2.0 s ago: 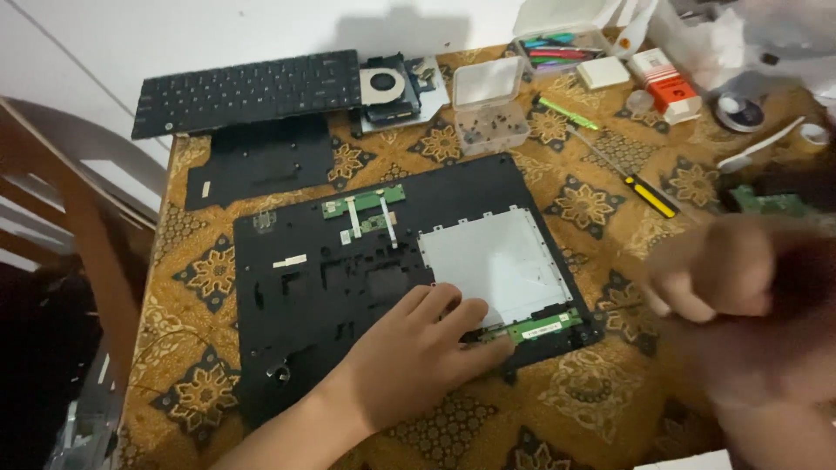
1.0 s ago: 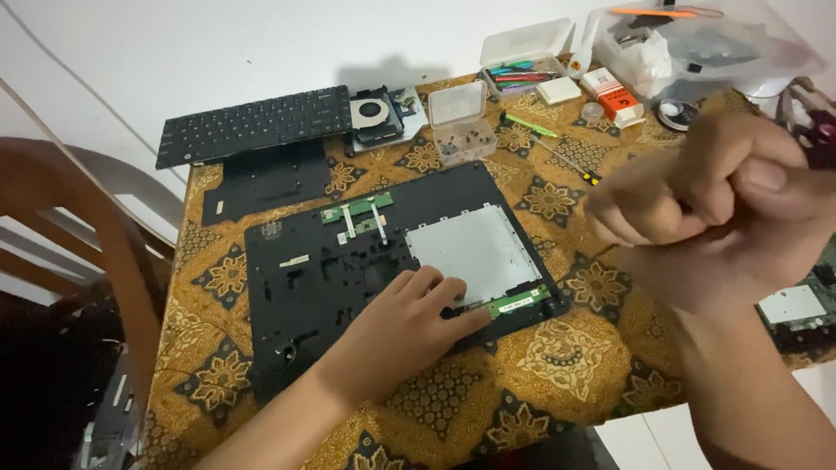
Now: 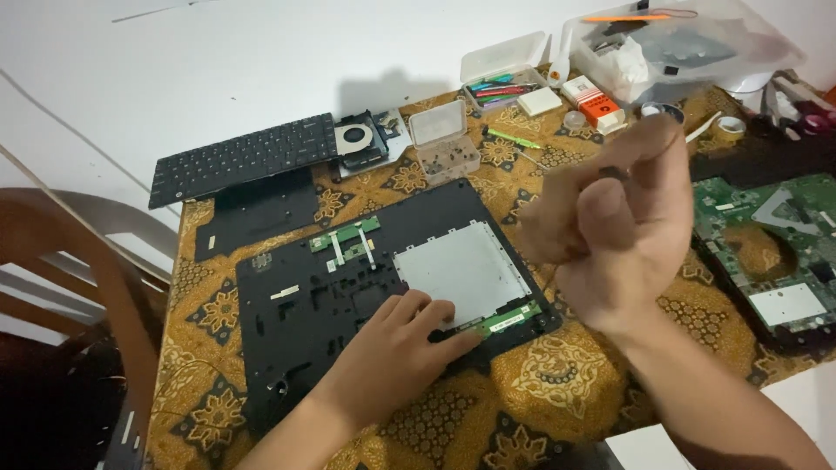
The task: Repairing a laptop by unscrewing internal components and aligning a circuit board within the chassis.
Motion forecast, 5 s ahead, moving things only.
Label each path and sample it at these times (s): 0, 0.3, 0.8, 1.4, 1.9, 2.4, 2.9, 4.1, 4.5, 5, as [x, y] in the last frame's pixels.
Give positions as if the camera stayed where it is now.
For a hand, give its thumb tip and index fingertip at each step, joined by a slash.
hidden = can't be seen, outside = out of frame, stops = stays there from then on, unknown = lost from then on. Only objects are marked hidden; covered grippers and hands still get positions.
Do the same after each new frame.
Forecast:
screwdriver with clear and red handle: [604, 196] [593, 218] [592, 215] [591, 211] [591, 220] [590, 220] [590, 212] [586, 213] [579, 212] [576, 217]
right hand: [606, 192]/[601, 183] [645, 192]/[560, 230] [637, 190]/[563, 211] [618, 195]/[599, 187] [642, 204]/[578, 204] [633, 176]/[591, 199] [651, 162]/[579, 182] [609, 186]/[592, 182] [609, 181]/[602, 159] [601, 188]/[616, 156]

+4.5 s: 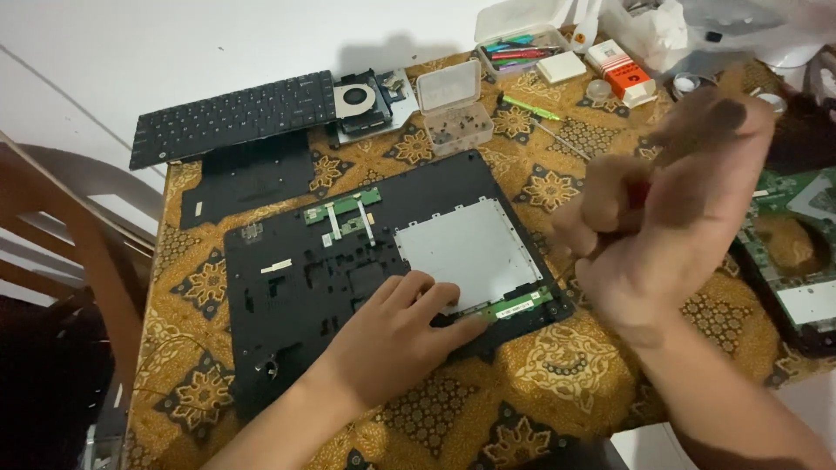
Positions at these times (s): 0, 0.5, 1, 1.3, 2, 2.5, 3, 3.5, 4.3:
screwdriver with clear and red handle: [637, 193] [631, 199] [634, 197] [635, 193] [652, 179] [652, 167] [645, 173] [639, 169] [622, 180]
right hand: [684, 155]/[677, 126] [671, 164]/[695, 123] [669, 187]/[671, 128] [718, 173]/[630, 141] [719, 161]/[670, 89] [694, 156]/[675, 116] [697, 160]/[636, 139] [683, 154]/[620, 143] [673, 172]/[603, 158]

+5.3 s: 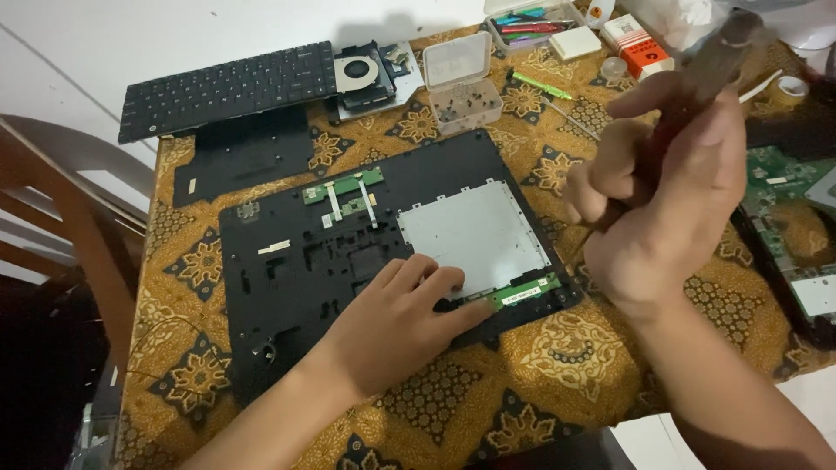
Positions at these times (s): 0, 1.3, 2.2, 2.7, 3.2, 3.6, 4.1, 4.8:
screwdriver with clear and red handle: [665, 136] [657, 137] [652, 136] [652, 129] [646, 129] [639, 122] [634, 115] [650, 115]
right hand: [717, 130]/[622, 120] [690, 137]/[732, 58] [702, 132]/[627, 89] [676, 134]/[668, 105] [690, 140]/[610, 117] [662, 131]/[611, 106] [649, 137]/[595, 108] [673, 124]/[670, 69]

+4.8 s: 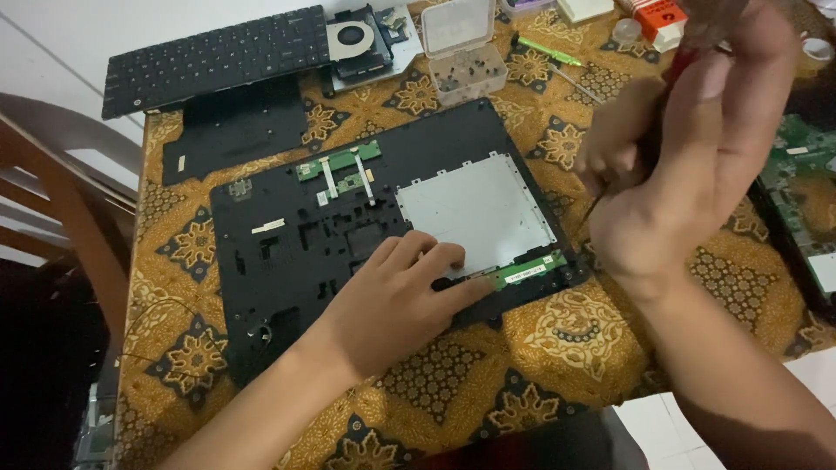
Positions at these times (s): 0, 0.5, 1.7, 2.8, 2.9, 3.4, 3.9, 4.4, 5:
screwdriver with clear and red handle: [679, 68] [671, 72] [652, 61] [599, 81] [597, 84] [572, 91] [594, 83] [607, 78] [598, 81]
right hand: [706, 78]/[706, 11] [713, 78]/[681, 27] [653, 92]/[607, 67] [593, 113]/[573, 96] [595, 115]/[567, 102] [578, 117]/[529, 121] [591, 111]/[574, 108] [606, 107]/[587, 80] [606, 110]/[575, 112]

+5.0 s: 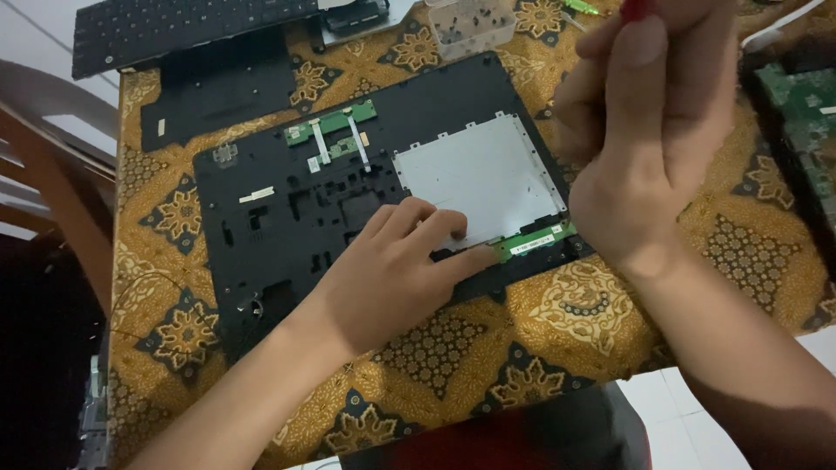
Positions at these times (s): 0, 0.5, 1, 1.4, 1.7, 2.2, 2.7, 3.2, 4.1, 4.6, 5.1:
screwdriver with clear and red handle: [636, 9] [624, 16] [608, 23] [597, 30] hidden hidden hidden hidden [635, 28] [745, 10] outside
left hand: [436, 253]/[489, 253] [437, 252]/[487, 251] [437, 252]/[487, 252] [439, 254]/[488, 253] [438, 255]/[487, 252] [436, 256]/[487, 251] [436, 252]/[486, 251] [435, 251]/[486, 249] [459, 262]/[481, 247] [463, 264]/[484, 247] [454, 252]/[474, 238]
right hand: [645, 45]/[602, 53] [626, 52]/[593, 58] [608, 57]/[577, 64] [601, 67]/[565, 69] [609, 58]/[564, 68] [617, 57]/outside [630, 49]/[584, 53] [622, 50]/[577, 54] [575, 167]/[565, 142] [635, 173]/[604, 121] [640, 150]/[621, 115]

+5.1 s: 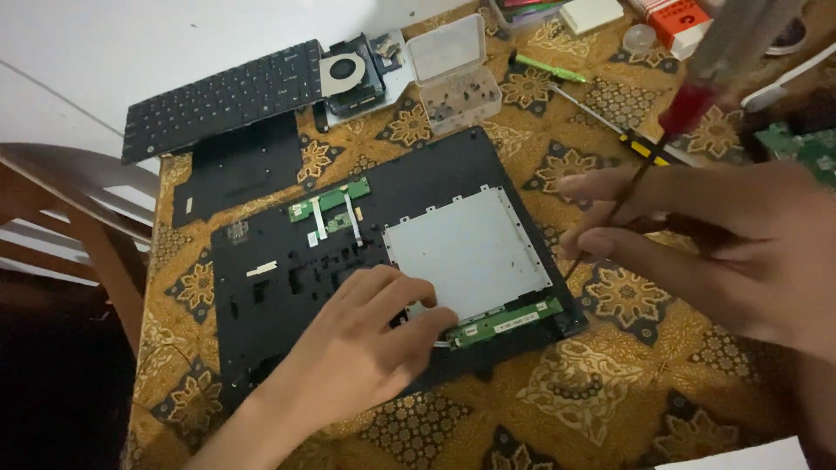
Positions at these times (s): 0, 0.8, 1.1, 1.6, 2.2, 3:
screwdriver with clear and red handle: [677, 123] [658, 63] [628, 102] [569, 121] [539, 98] [539, 98]
small green screwdriver: [549, 68] [549, 68] [549, 68] [549, 68] [549, 68] [604, 95]
left hand: [433, 331]/[450, 320] [521, 332]/[526, 318] [514, 330]/[522, 317] [509, 335]/[518, 322] [507, 343]/[518, 318] [505, 333]/[513, 318]
right hand: [600, 245]/[582, 206] [614, 227]/[607, 203] [685, 176]/[690, 147] [640, 144]/[639, 131] [573, 94]/[587, 80] [582, 134]/[583, 137]

